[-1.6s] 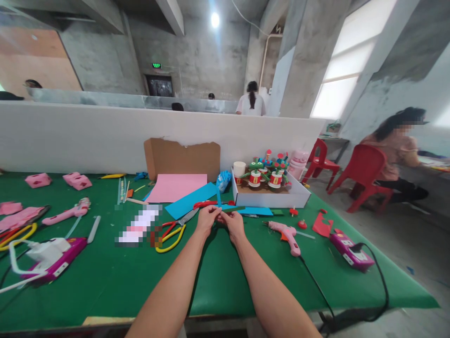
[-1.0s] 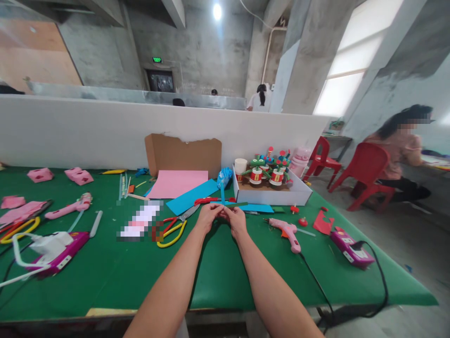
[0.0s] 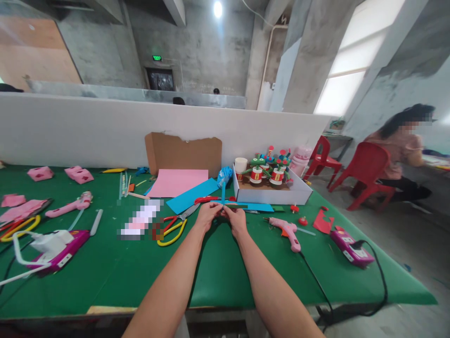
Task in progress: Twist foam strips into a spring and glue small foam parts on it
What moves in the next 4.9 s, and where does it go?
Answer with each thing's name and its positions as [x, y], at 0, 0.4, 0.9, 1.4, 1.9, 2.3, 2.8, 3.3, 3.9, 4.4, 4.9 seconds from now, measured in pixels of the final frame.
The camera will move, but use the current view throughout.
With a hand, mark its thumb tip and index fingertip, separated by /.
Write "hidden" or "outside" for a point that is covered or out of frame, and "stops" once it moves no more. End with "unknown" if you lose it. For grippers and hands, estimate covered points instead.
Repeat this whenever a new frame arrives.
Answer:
left hand: [225, 204]/[222, 207] [225, 204]/[223, 205] [226, 205]/[222, 205] [226, 206]/[224, 206] [226, 205]/[223, 206] [226, 205]/[223, 207] [226, 206]/[223, 208] [225, 206]/[221, 207] [225, 205]/[221, 208] [218, 198]/[214, 203] [220, 199]/[217, 202]

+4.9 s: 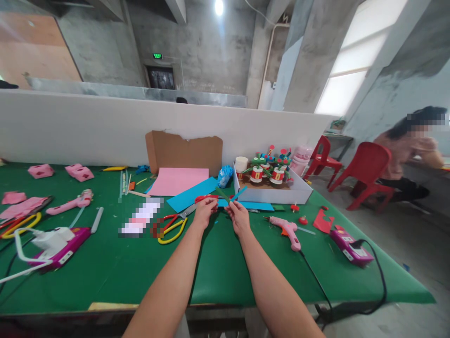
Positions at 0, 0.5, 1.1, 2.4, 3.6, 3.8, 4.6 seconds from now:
left hand: [220, 198]/[217, 200] [226, 204]/[224, 204] [225, 202]/[222, 203] [228, 206]/[227, 207] [226, 204]/[223, 205] [225, 202]/[221, 204] [217, 199]/[212, 199]

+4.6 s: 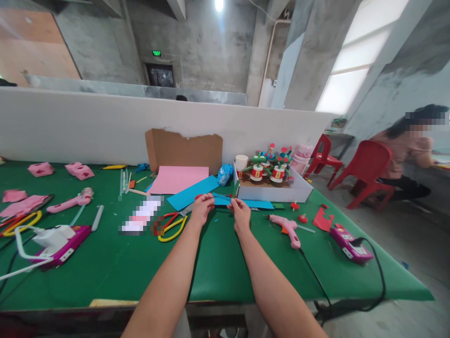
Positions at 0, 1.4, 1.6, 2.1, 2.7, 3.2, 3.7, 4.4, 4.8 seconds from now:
joined green and blue foam strips: [229, 200] [229, 199] [227, 200] [224, 200] [220, 201] [219, 209] stops
left hand: [217, 197]/[212, 197] [219, 197]/[216, 197] [226, 201]/[223, 202] [226, 201]/[223, 203] [223, 194]/[218, 198] [223, 210]/[218, 213] [225, 212]/[221, 213] stops
right hand: [231, 198]/[233, 199] [228, 198]/[231, 201] [225, 200]/[228, 202] [223, 201]/[226, 204] [222, 196]/[222, 202] [218, 213]/[221, 211] [222, 211]/[222, 212] stops

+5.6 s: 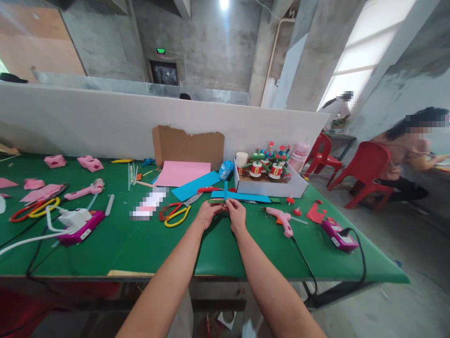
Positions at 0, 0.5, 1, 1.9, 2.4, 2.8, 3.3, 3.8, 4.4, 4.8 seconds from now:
left hand: [227, 205]/[225, 201] [224, 201]/[222, 201] [224, 203]/[220, 203] [223, 201]/[220, 203] [223, 201]/[221, 201] [220, 200]/[216, 200] [220, 199]/[215, 200] [215, 195]/[211, 197] [216, 195]/[214, 197] [221, 200]/[218, 200]
right hand: [225, 199]/[226, 199] [222, 201]/[223, 200] [222, 202]/[223, 202] [221, 202]/[222, 201] [220, 202]/[223, 202] [218, 205]/[220, 201] [220, 203]/[220, 200] stops

